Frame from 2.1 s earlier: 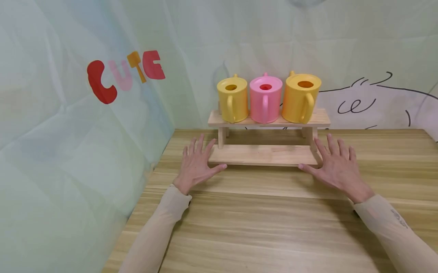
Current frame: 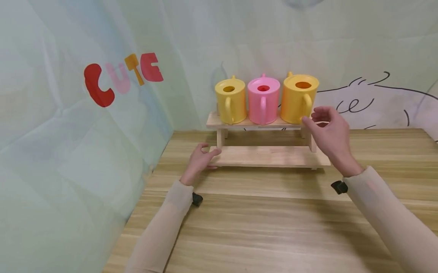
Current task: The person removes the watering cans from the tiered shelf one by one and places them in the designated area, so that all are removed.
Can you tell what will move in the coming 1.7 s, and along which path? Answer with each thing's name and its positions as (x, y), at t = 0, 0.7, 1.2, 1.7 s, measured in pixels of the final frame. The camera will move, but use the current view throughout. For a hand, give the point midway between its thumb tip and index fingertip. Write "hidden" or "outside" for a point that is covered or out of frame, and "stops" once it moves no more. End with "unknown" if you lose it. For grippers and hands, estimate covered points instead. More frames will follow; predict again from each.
right hand: (299, 114) (287, 105) (285, 105) (296, 106)

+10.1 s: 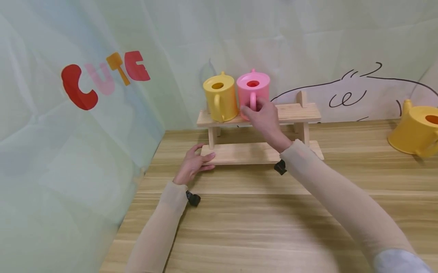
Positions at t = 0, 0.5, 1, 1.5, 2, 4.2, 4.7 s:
pink watering can: (253, 95) (254, 95) (257, 96) (261, 97) (271, 95) hidden hidden
right hand: (235, 106) (236, 103) (253, 104) (263, 105) (276, 105) unknown

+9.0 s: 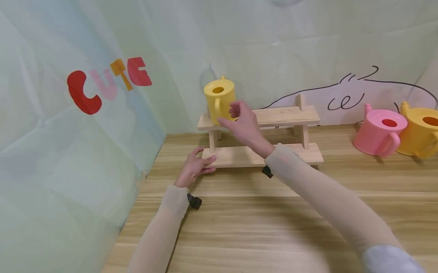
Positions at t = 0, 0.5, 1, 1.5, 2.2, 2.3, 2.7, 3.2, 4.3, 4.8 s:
small light-yellow watering can: (220, 101) (220, 101) (220, 100) (221, 99) (225, 102) (226, 102) (234, 102) (250, 100) (316, 101) (343, 102)
right hand: (216, 114) (209, 115) (204, 115) (208, 110) (223, 109) (225, 109) (234, 109) (251, 109) (318, 110) (343, 111)

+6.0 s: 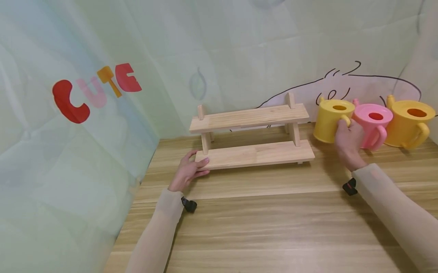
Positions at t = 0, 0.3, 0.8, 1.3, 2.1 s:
right hand: (331, 125) (331, 126) (328, 128) (328, 132) (323, 135)

